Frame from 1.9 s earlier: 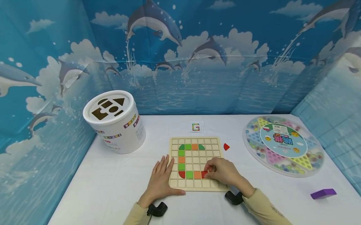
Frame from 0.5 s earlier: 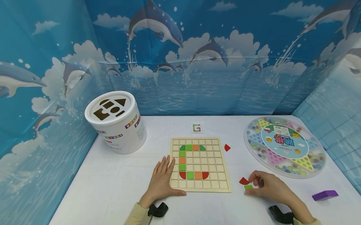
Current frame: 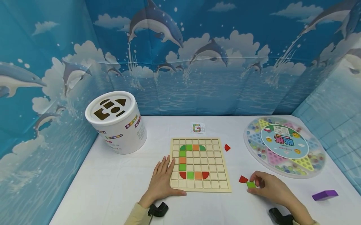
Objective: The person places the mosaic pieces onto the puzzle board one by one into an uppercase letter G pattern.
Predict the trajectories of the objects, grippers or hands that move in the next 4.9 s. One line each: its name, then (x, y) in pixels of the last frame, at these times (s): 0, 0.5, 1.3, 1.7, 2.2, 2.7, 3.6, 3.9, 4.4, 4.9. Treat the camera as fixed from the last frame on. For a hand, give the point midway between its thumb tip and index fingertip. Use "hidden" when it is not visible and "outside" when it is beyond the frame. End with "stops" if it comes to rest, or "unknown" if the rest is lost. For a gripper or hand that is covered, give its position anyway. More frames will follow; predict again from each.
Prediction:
green square mosaic piece: (251, 185) (253, 187) (230, 168) (212, 167) (205, 168) stops
right hand: (255, 188) (258, 189) (237, 169) (218, 167) (211, 166) (212, 167) (222, 166) (238, 169) (245, 181) (246, 180)

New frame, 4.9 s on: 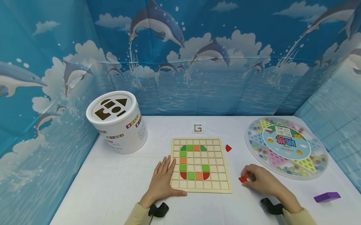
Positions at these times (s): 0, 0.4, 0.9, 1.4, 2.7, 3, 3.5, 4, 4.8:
red quarter-circle mosaic piece: (243, 179) (242, 179) (234, 167) (215, 161) (205, 160) stops
right hand: (247, 181) (246, 180) (236, 170) (221, 162) (211, 162) (211, 162) (215, 160) (230, 148) (236, 155)

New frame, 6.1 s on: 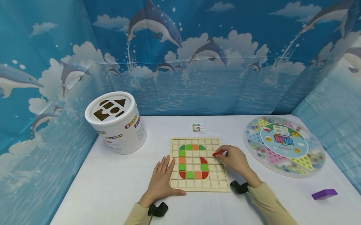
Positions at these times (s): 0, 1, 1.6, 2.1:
red quarter-circle mosaic piece: (217, 154) (197, 161) stops
right hand: (222, 155) (201, 159) stops

